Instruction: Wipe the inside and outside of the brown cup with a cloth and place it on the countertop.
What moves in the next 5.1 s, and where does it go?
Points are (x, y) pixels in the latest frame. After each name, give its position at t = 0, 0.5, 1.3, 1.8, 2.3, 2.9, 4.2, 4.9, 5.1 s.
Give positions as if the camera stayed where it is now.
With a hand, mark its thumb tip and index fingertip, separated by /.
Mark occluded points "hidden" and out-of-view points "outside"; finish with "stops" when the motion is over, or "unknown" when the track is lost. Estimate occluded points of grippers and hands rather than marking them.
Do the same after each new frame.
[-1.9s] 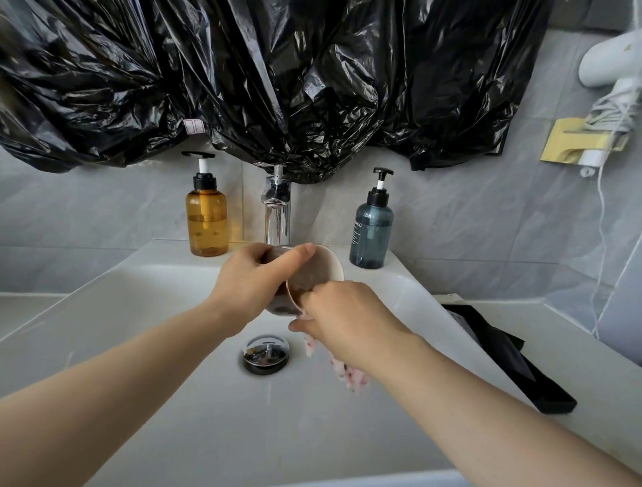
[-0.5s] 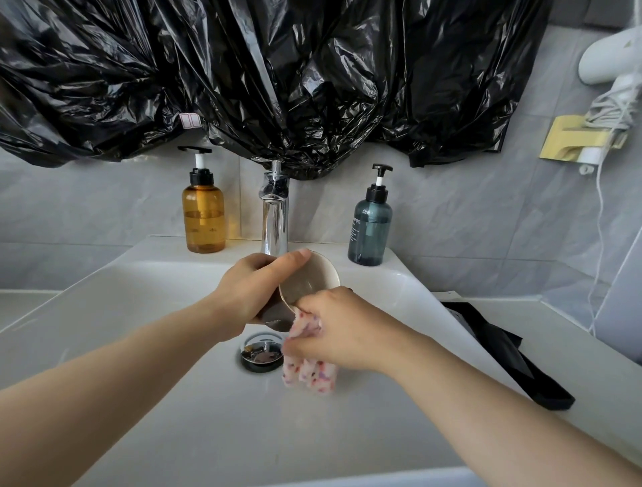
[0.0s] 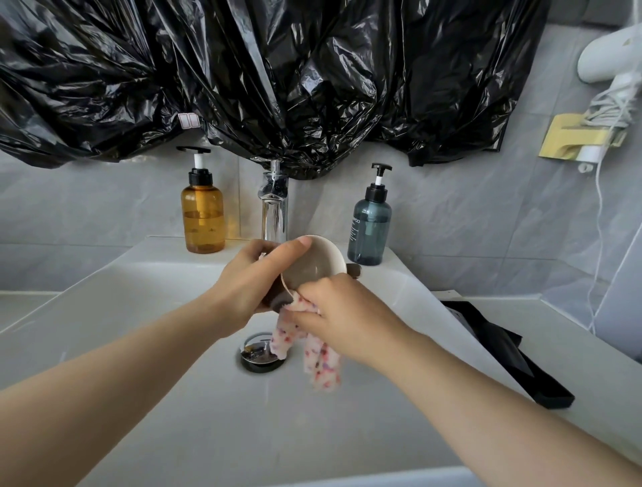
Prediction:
brown cup: (305, 271) (303, 274) (300, 291) (294, 299) (296, 277) (291, 283) (307, 292) (309, 292) (309, 288)
pink speckled cloth: (309, 347) (302, 351) (335, 356) (335, 357) (324, 338) (320, 309) hidden hidden hidden
left hand: (312, 236)/(296, 252) (309, 238)/(297, 257) (321, 263)/(307, 282) (312, 262)/(303, 275) (297, 238)/(289, 251) (297, 242)/(289, 254) (313, 253)/(306, 266) (319, 257)/(305, 269) (310, 251)/(302, 263)
right hand: (288, 313)/(318, 323) (290, 313)/(318, 322) (317, 326)/(333, 331) (318, 331)/(327, 337) (306, 315)/(299, 306) (306, 294)/(301, 274) (300, 344)/(293, 285) (311, 342)/(296, 278) (315, 341)/(311, 324)

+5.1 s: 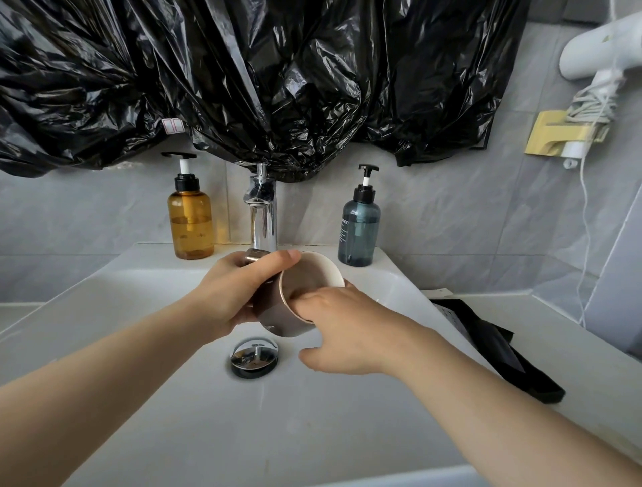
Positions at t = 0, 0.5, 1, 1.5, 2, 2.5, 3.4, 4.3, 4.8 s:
brown cup: (297, 291) (288, 291) (296, 280) (293, 281) (301, 275) (318, 282) (318, 271) (301, 269) (295, 265)
pink speckled cloth: hidden (329, 293) (355, 284) (359, 308) (352, 289) (370, 281) (368, 280) (315, 275) (309, 272)
left hand: (296, 254)/(290, 266) (294, 249)/(283, 261) (280, 234)/(285, 262) (278, 235)/(278, 265) (282, 235)/(284, 260) (292, 239)/(278, 286) (283, 235)/(282, 281) (283, 232)/(288, 281) (278, 231)/(283, 278)
right hand: (303, 345)/(299, 328) (301, 322)/(300, 292) (344, 245)/(344, 260) (377, 243)/(368, 234) (382, 214)/(370, 205) (368, 221)/(371, 196) (356, 226)/(368, 209) (312, 255)/(322, 218) (308, 249)/(325, 216)

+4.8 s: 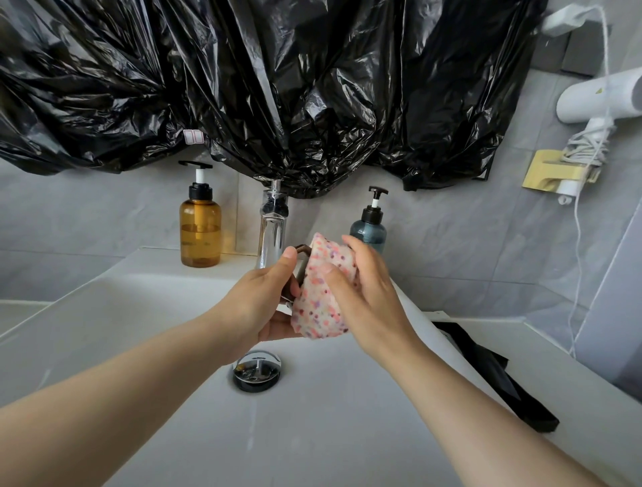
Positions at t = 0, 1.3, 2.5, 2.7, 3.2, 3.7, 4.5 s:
brown cup: (309, 281) (327, 270) (333, 249) (338, 248) (329, 253) (324, 240) (330, 241)
pink speckled cloth: (322, 289) (350, 279) (360, 268) (364, 263) (354, 263) (345, 258) (356, 258)
left hand: (295, 247)/(297, 293) (290, 234)/(291, 283) (302, 234)/(337, 276) (303, 238)/(336, 275) (325, 258)/(336, 276) (302, 231)/(337, 262) (332, 250)/(347, 271)
right hand: (325, 267)/(339, 235) (348, 246)/(352, 229) (374, 221)/(362, 233) (377, 222)/(373, 238) (365, 230)/(366, 238) (359, 232)/(369, 197) (369, 224)/(365, 233)

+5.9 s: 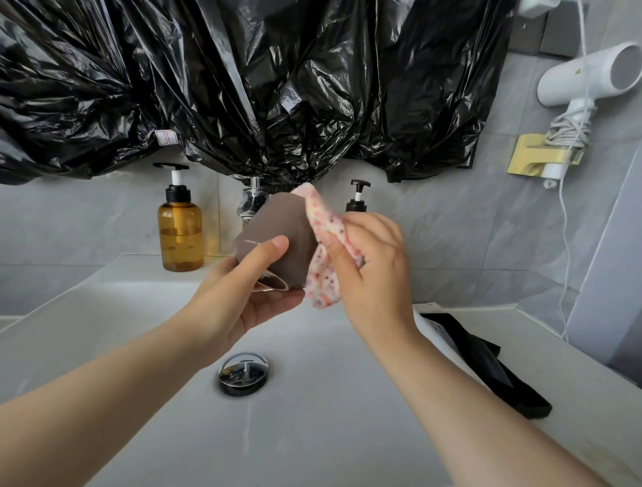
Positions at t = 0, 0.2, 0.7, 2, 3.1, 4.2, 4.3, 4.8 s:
brown cup: (278, 239) (274, 238) (290, 247) (299, 250) (306, 294) (288, 247) (293, 244) (311, 229)
pink speckled cloth: (326, 248) (324, 246) (384, 250) (343, 252) (336, 258) (330, 258) (333, 264) (348, 259)
left hand: (288, 244)/(286, 256) (283, 243)/(286, 255) (277, 237)/(287, 254) (275, 234)/(329, 285) (274, 255)/(270, 279) (254, 223)/(255, 238) (250, 222)/(246, 239) (272, 231)/(269, 224)
right hand: (331, 231)/(324, 229) (323, 230)/(309, 239) (421, 222)/(408, 243) (336, 220)/(318, 216) (336, 236)/(329, 239) (335, 225)/(328, 215) (348, 225)/(330, 231) (373, 211)/(350, 194)

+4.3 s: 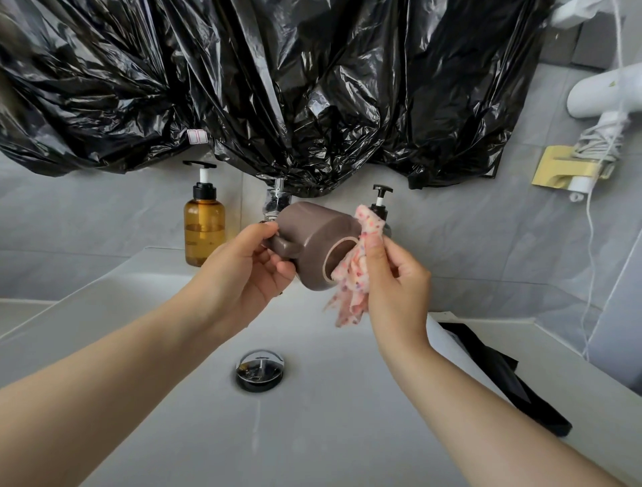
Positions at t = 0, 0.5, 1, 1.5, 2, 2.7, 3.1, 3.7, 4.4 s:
brown cup: (318, 245) (336, 232) (339, 233) (317, 216) (329, 246) (322, 230) (334, 234) (325, 239) (344, 263)
pink speckled cloth: (356, 267) (372, 263) (377, 264) (349, 264) (370, 250) (352, 293) (395, 264) (362, 274) (385, 264)
left hand: (277, 222)/(274, 237) (298, 232)/(295, 224) (319, 260)/(301, 270) (302, 238)/(287, 255) (322, 254)/(302, 270) (301, 234)/(290, 259) (306, 238)/(296, 258) (307, 242)/(291, 258) (320, 257)/(302, 277)
right hand: (373, 229)/(353, 234) (400, 216)/(377, 199) (400, 214)/(371, 215) (349, 235)/(352, 238) (365, 219)/(360, 235) (350, 264)/(357, 264) (410, 226)/(405, 229) (353, 236)/(351, 247) (395, 234)/(381, 230)

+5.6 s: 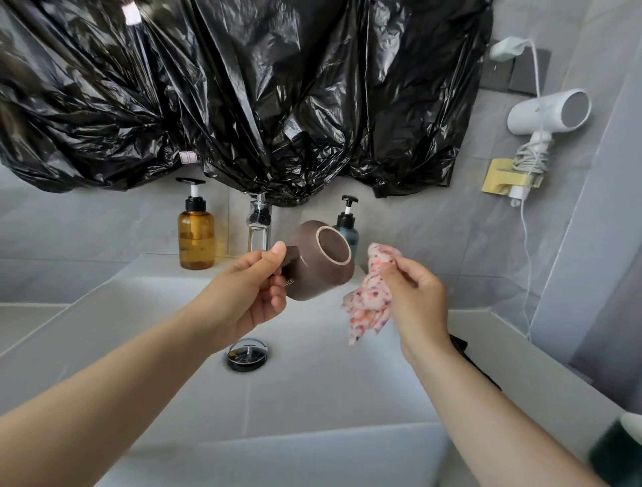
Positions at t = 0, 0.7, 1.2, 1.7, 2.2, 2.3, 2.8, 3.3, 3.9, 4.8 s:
brown cup: (316, 260) (366, 328) outside outside outside outside outside outside hidden outside
pink speckled cloth: (372, 293) (588, 415) outside outside outside outside outside outside hidden hidden
left hand: (286, 244)/(287, 268) (335, 304)/(319, 330) outside outside outside outside outside outside unknown
right hand: (384, 260)/(374, 254) (512, 307)/(508, 288) outside outside outside outside outside outside outside outside

